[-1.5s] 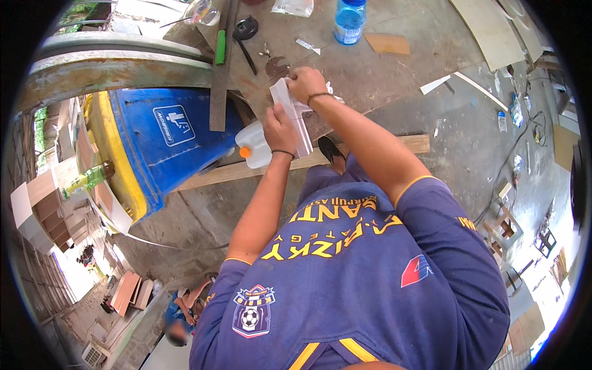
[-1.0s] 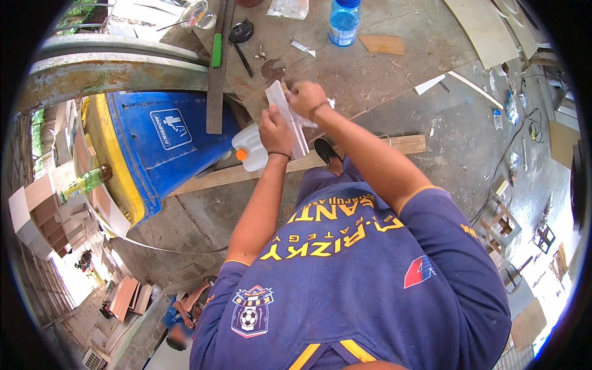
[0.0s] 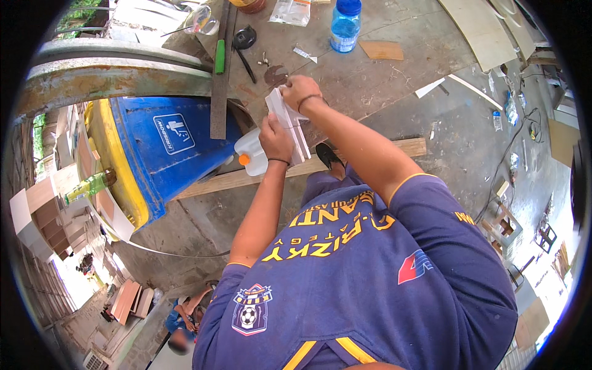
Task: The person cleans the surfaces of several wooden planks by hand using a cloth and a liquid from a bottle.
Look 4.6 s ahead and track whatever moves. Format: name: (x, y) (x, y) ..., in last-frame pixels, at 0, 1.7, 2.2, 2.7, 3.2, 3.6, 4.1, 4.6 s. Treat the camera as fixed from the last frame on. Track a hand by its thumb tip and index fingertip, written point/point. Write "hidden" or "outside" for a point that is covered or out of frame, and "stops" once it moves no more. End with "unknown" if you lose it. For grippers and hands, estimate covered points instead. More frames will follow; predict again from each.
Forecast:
white cloth rag: hidden (307, 139) (309, 128) (305, 123) (303, 126) (303, 123) (296, 118) (298, 104)
right hand: (281, 91)/(288, 91) (287, 108)/(292, 107) (286, 96)/(292, 95) (283, 88)/(289, 89) (279, 94)/(287, 92) (279, 92)/(287, 91) (283, 105)/(288, 99) (283, 75)/(289, 80)

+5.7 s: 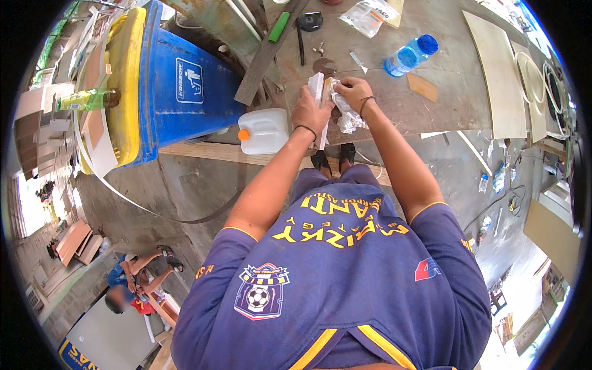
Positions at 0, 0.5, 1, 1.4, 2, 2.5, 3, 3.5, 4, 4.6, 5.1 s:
left hand: (331, 106)/(306, 90) (330, 109)/(310, 89) (331, 110)/(311, 92) (332, 110)/(315, 100) (330, 110)/(316, 98) (331, 111)/(317, 99) (330, 111)/(316, 98) (331, 110)/(317, 98) (330, 110)/(317, 98) stops
right hand: (335, 87)/(340, 85) (346, 89)/(348, 92) (339, 92)/(339, 82) (336, 96)/(343, 94) (345, 74)/(351, 80) (338, 89)/(340, 82) (344, 77)/(345, 80) (338, 84)/(342, 84) (337, 86)/(340, 83) (338, 83)/(339, 82) (349, 73)/(352, 76)

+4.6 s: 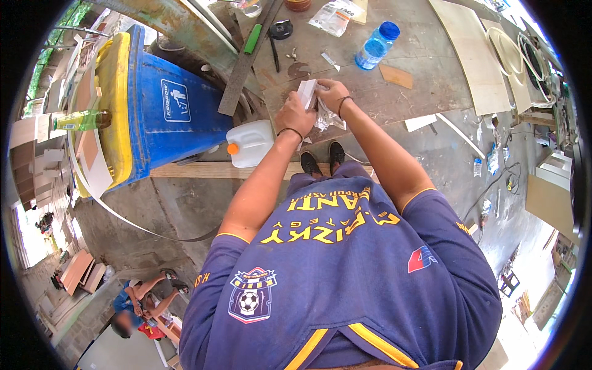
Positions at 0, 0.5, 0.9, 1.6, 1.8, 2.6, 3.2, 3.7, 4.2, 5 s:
bunch of white laminated wooden planks: (307, 100) (306, 104) (287, 100) (296, 104) (298, 107) (273, 106) (278, 107) (302, 106) (325, 124) (295, 110)
white cloth rag: (328, 116) (333, 104) (364, 105) (391, 87) (369, 88) (365, 93) stops
left hand: (311, 111)/(295, 100) (309, 108)/(294, 98) (281, 87)/(302, 87) (287, 91)/(301, 74) (282, 95)/(297, 73) (288, 137)/(260, 88) (293, 143)/(256, 95) (290, 101)/(304, 81) (311, 100)/(334, 108) (307, 113)/(289, 109)
right hand: (316, 85)/(318, 84) (326, 74)/(330, 77) (367, 79)/(369, 74) (397, 87)/(400, 70) (394, 81)/(393, 73) (307, 126)/(311, 100) (310, 122)/(316, 106) (322, 119)/(326, 90) (364, 97)/(358, 72) (340, 121)/(342, 104)

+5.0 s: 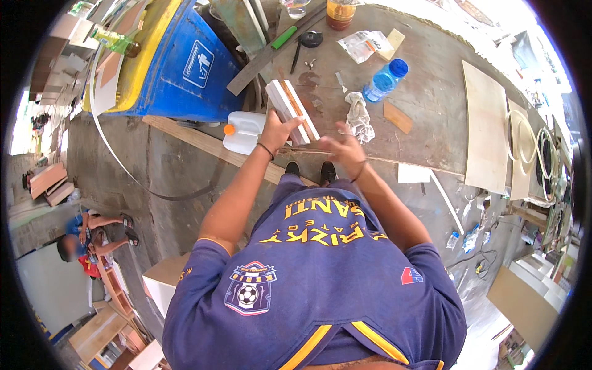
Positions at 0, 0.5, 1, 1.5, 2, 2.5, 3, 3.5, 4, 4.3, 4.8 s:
white cloth rag: (358, 117) (358, 117) (358, 117) (358, 117) (358, 117) (358, 117) (357, 112) (310, 111) (317, 88) (314, 95) (332, 79)
blue plastic bottle with blue cap: (385, 81) (384, 78) (354, 156) (351, 149) (358, 129) (385, 72) (388, 76) stops
right hand: (327, 136)/(337, 123) (373, 81)/(389, 65) (337, 154)/(352, 142) (329, 147)/(347, 134) (338, 124)/(357, 116) (373, 77)/(390, 60) (357, 120)/(363, 114) (307, 134)/(309, 128) (309, 104)/(310, 102) (306, 115)/(306, 112) (334, 76)/(338, 72)

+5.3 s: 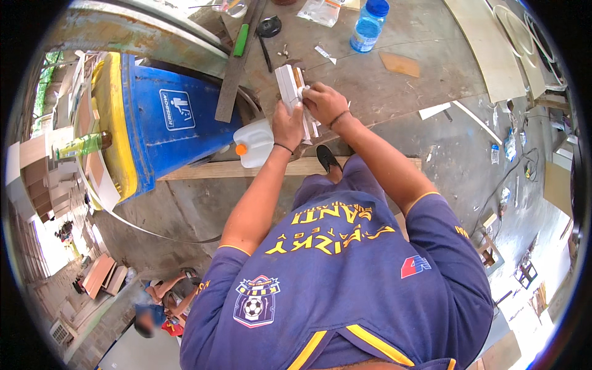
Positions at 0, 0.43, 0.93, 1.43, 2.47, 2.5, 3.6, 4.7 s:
white cloth rag: (304, 93) (303, 94) (305, 93) (307, 94) (304, 86) (306, 89) (316, 41) (387, 58)
left hand: (300, 104)/(293, 103) (300, 105)/(293, 104) (300, 105)/(293, 103) (303, 105)/(296, 102) (302, 105)/(294, 104) (302, 106)/(294, 104) (284, 94)/(281, 97) (288, 92)/(284, 95)
right hand: (306, 97)/(305, 94) (306, 102)/(302, 100) (303, 94)/(301, 92) (303, 84)/(299, 81) (305, 88)/(301, 84) (307, 93)/(303, 90) (309, 41)/(312, 40) (363, 87)/(376, 72)

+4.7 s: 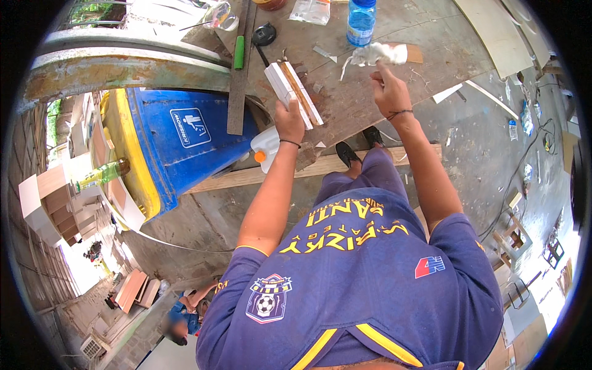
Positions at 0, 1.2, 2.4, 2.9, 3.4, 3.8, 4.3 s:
white cloth rag: (377, 55) (319, 116) (345, 120) (381, 92) stops
blue plastic bottle with blue cap: (361, 20) (361, 20) (361, 20) (361, 20) (362, 89) (368, 121) (369, 116)
right hand: (367, 82)/(377, 64) (315, 110)/(315, 102) (353, 91)/(353, 87) (365, 45)/(382, 17) (344, 92)/(352, 73) (343, 133)/(364, 115) (343, 126)/(361, 108)

